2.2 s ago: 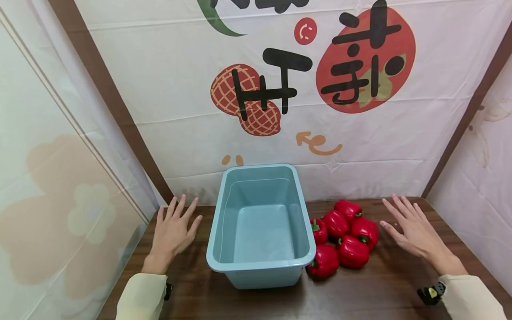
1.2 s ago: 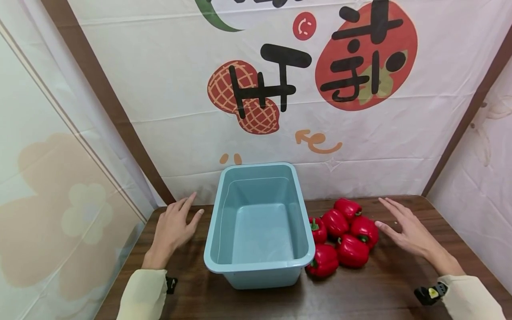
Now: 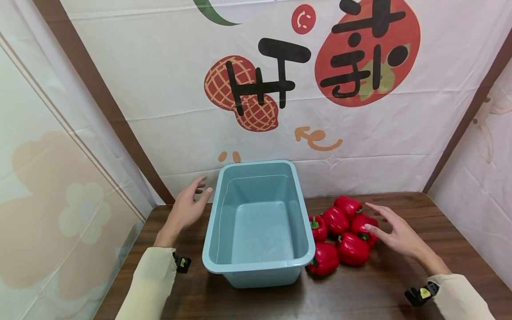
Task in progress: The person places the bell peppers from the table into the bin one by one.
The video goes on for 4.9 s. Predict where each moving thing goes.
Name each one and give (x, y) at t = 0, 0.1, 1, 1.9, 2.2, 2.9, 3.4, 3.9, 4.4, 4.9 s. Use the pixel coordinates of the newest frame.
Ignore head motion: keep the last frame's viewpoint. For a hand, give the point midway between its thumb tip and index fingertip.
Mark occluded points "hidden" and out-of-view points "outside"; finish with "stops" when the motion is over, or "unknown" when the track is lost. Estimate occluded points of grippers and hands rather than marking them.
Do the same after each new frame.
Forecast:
left hand: (199, 182) (200, 181) (219, 175) (224, 178) stops
right hand: (356, 216) (356, 217) (350, 216) (346, 220) stops

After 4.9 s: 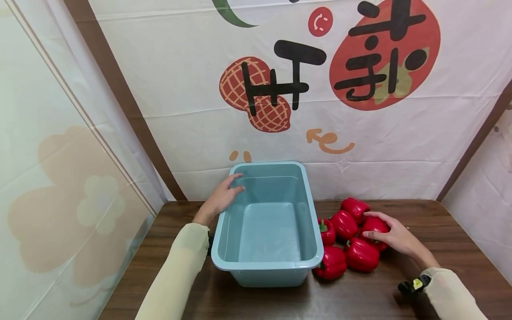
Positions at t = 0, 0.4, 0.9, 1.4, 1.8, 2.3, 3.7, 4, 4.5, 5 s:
red bell pepper: (375, 232) (377, 230) (378, 224) (376, 219) (372, 215) (366, 208) (339, 195) (335, 193) (328, 190) (318, 187)
right hand: (354, 222) (356, 219) (356, 213) (354, 207) (350, 204) (344, 197) (319, 187) (315, 184) (308, 181) (297, 179)

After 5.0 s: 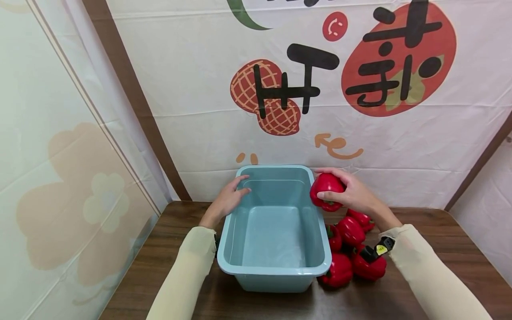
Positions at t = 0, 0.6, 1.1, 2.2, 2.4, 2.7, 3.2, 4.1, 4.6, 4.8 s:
red bell pepper: (327, 192) (312, 195) (304, 196) (298, 203) (297, 204) (297, 206) (296, 210) (295, 214) (292, 217) (291, 218)
right hand: (306, 183) (291, 188) (283, 191) (275, 199) (274, 200) (273, 202) (271, 207) stops

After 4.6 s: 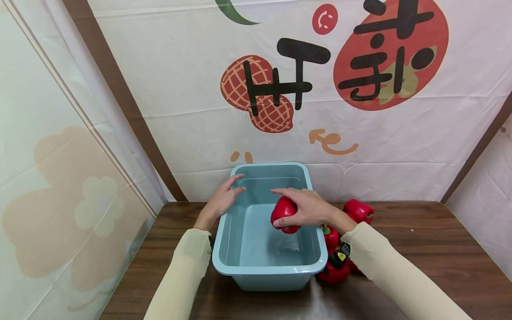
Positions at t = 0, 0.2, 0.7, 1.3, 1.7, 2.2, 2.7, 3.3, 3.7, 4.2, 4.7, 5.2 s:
red bell pepper: (286, 215) (284, 216) (283, 243) stops
right hand: (265, 207) (265, 208) (264, 206) (264, 203) (267, 199) (278, 193) (296, 187) (324, 186) (336, 186) (341, 192) (343, 197) (341, 203)

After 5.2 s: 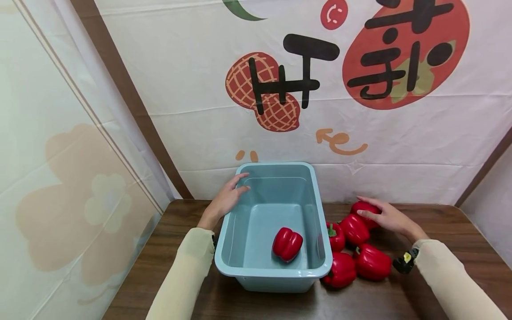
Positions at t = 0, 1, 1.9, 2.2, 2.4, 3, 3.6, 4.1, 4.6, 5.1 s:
red bell pepper: (366, 214) (373, 221) (375, 221) (375, 222) (375, 222) (375, 223) (377, 220) (379, 220) (380, 217) (382, 214)
right hand: (348, 205) (355, 209) (358, 210) (358, 210) (359, 211) (358, 212) (361, 209) (364, 207) (365, 204) (367, 202)

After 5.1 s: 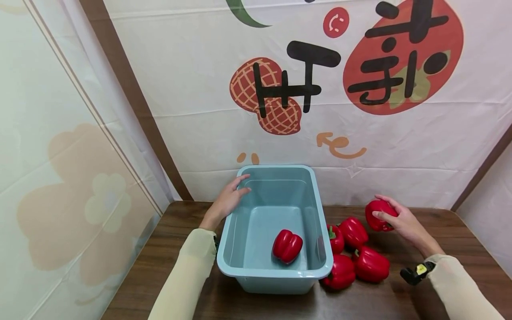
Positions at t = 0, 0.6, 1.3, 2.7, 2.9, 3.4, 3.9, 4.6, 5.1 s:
red bell pepper: (381, 215) (378, 213) (372, 209) (360, 204) (358, 204) (354, 203) (349, 203) (346, 199) (343, 196)
right hand: (365, 203) (362, 200) (357, 197) (343, 193) (341, 194) (337, 192) (331, 194) (328, 189) (326, 186)

